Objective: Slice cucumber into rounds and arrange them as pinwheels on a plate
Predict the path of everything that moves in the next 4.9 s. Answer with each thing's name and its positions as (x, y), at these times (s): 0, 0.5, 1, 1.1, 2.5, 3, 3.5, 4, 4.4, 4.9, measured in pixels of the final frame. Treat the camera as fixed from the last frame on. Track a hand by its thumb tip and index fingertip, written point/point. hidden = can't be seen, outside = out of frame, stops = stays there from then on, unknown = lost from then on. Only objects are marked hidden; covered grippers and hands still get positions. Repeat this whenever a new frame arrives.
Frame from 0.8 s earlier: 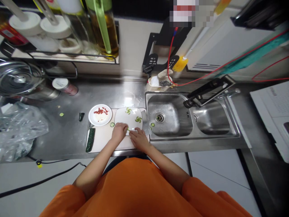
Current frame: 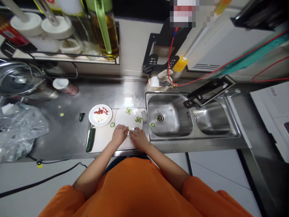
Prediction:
thin cucumber slice: (112, 125) (112, 125) (112, 125) (112, 125) (112, 124) (113, 125) (112, 124) (118, 126) (122, 129) (127, 129)
left hand: (127, 130)/(128, 131) (127, 130)/(128, 131) (114, 128)/(115, 127) (111, 128)/(110, 126) (112, 126)/(112, 124) (112, 126)/(113, 124) (111, 126)/(113, 125) (118, 126)/(118, 125) (121, 128)/(124, 128) (127, 130)/(125, 130)
right hand: (131, 137)/(129, 134) (131, 137)/(129, 134) (131, 137)/(130, 134) (131, 137)/(130, 135) (127, 140)/(126, 136) (124, 138)/(124, 134) (123, 133)/(122, 130) (120, 126)/(119, 126) (123, 128)/(124, 128) (129, 128)/(128, 129)

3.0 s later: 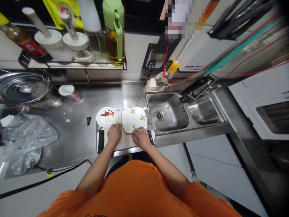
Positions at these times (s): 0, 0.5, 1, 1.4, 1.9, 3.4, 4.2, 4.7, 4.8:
thin cucumber slice: (120, 125) (120, 124) (127, 125) (132, 127) (135, 127) stops
left hand: (120, 126)/(120, 124) (119, 126)/(120, 126) (127, 125)/(126, 124) (130, 126)/(132, 126) (135, 128)/(133, 128) (133, 130)/(134, 129) stops
right hand: (133, 135)/(132, 132) (131, 131)/(129, 128) (128, 124)/(127, 125) (133, 125)/(133, 125) (136, 126)/(136, 127) stops

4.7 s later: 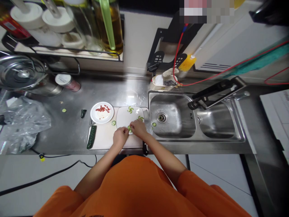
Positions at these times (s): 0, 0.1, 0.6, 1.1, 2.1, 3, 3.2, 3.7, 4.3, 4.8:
thin cucumber slice: (114, 123) (114, 123) (114, 123) (113, 123) (123, 121) (120, 118) stops
left hand: (126, 130)/(128, 132) (126, 130)/(128, 132) (124, 129)/(125, 130) (113, 126)/(112, 122) (123, 121)/(122, 121) (119, 119)/(118, 118) stops
right hand: (132, 127)/(130, 126) (133, 127)/(131, 126) (134, 127)/(132, 127) (137, 130)/(136, 131) (124, 120)/(124, 120) (123, 117)/(122, 118) (123, 117)/(122, 117) (123, 117)/(122, 118) (123, 118)/(121, 118) (124, 123)/(120, 119)

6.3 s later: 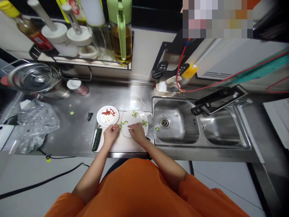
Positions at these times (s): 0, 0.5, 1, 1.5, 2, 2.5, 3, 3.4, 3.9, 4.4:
thin cucumber slice: (120, 127) (124, 127) (126, 123) stops
left hand: (120, 128)/(118, 127) (123, 124)/(123, 127) (125, 121)/(124, 124) (125, 123)/(124, 122) (123, 121)/(125, 120) stops
right hand: (130, 129)/(127, 127) (128, 126)/(127, 127) (128, 125)/(127, 127) (128, 124)/(127, 126) (129, 123)/(127, 124) (128, 123)/(127, 124) (128, 123)/(128, 124) (128, 123)/(127, 122) (128, 123)/(126, 124) (129, 125)/(126, 126)

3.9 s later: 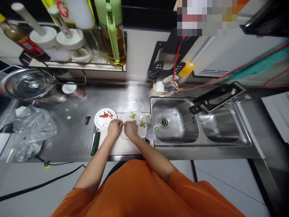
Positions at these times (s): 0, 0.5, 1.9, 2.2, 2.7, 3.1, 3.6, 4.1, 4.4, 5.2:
left hand: (121, 123)/(122, 124) (121, 123)/(122, 123) (130, 137)/(132, 135) (131, 139)/(133, 136) (132, 139)/(133, 136) (132, 139)/(133, 137) (131, 139)/(133, 137) (129, 135)/(133, 132) (129, 136)/(133, 133) (104, 121)/(103, 119)
right hand: (126, 125)/(125, 126) (128, 126)/(125, 128) (136, 134)/(134, 133) (135, 135)/(131, 134) (135, 136)/(131, 134) (135, 136)/(132, 134) (135, 136)/(132, 134) (137, 136)/(133, 134) (137, 136)/(133, 134) (139, 135)/(136, 134)

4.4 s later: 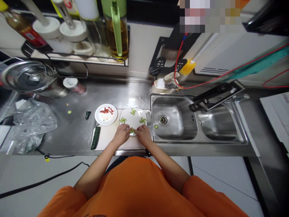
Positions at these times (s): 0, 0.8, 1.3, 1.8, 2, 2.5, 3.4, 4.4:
small red garnish piece: hidden hidden (101, 112) (113, 118) (121, 121) (124, 120) stops
left hand: (129, 132)/(133, 129) (104, 116)/(104, 114) (100, 113)/(100, 112) (112, 118)/(112, 118) (121, 121)/(122, 121) stops
right hand: (137, 132)/(133, 130) (139, 131)/(136, 130) (140, 130)/(136, 129) (138, 128)/(135, 127) (135, 125)/(132, 125) (126, 119)/(125, 121) stops

